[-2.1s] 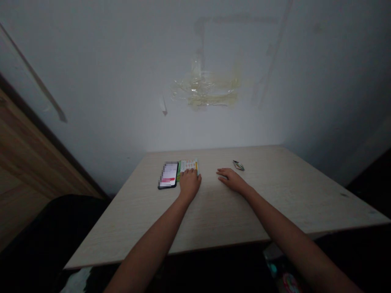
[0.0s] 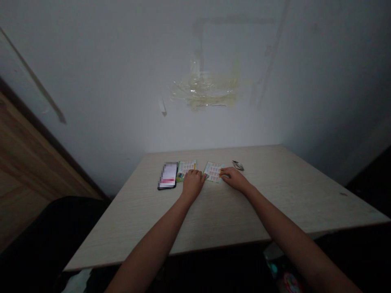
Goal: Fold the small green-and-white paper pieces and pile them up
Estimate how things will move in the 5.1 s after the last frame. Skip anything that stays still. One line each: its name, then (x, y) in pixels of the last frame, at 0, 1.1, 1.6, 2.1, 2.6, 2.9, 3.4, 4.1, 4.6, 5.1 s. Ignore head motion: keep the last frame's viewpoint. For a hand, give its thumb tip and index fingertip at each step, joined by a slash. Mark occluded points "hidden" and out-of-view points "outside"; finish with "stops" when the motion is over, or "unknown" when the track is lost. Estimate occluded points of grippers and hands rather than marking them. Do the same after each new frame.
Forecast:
left hand: (207, 175)/(202, 177) (213, 187)/(212, 179) (212, 184)/(212, 180) (212, 178)/(213, 177) (212, 178)/(213, 174) (212, 179)/(213, 178) (212, 179)/(214, 179) (214, 180)/(216, 179) (213, 181)/(215, 180) (212, 180)/(213, 182)
right hand: (222, 177)/(219, 175) (222, 187)/(218, 176) (221, 183)/(218, 178) (220, 178)/(221, 179) (220, 175)/(220, 169) (219, 175)/(218, 175) (220, 177)/(217, 175) stops

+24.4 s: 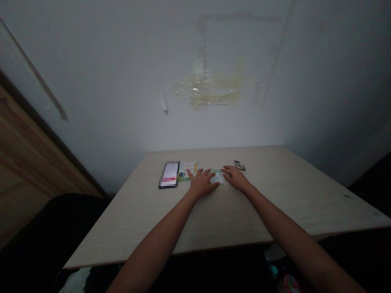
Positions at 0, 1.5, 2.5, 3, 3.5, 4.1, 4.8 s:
right hand: (223, 175)/(220, 170) (223, 183)/(221, 173) (225, 176)/(222, 174) (224, 175)/(221, 169) (224, 175)/(221, 169) (223, 178)/(222, 173) (225, 184)/(221, 174)

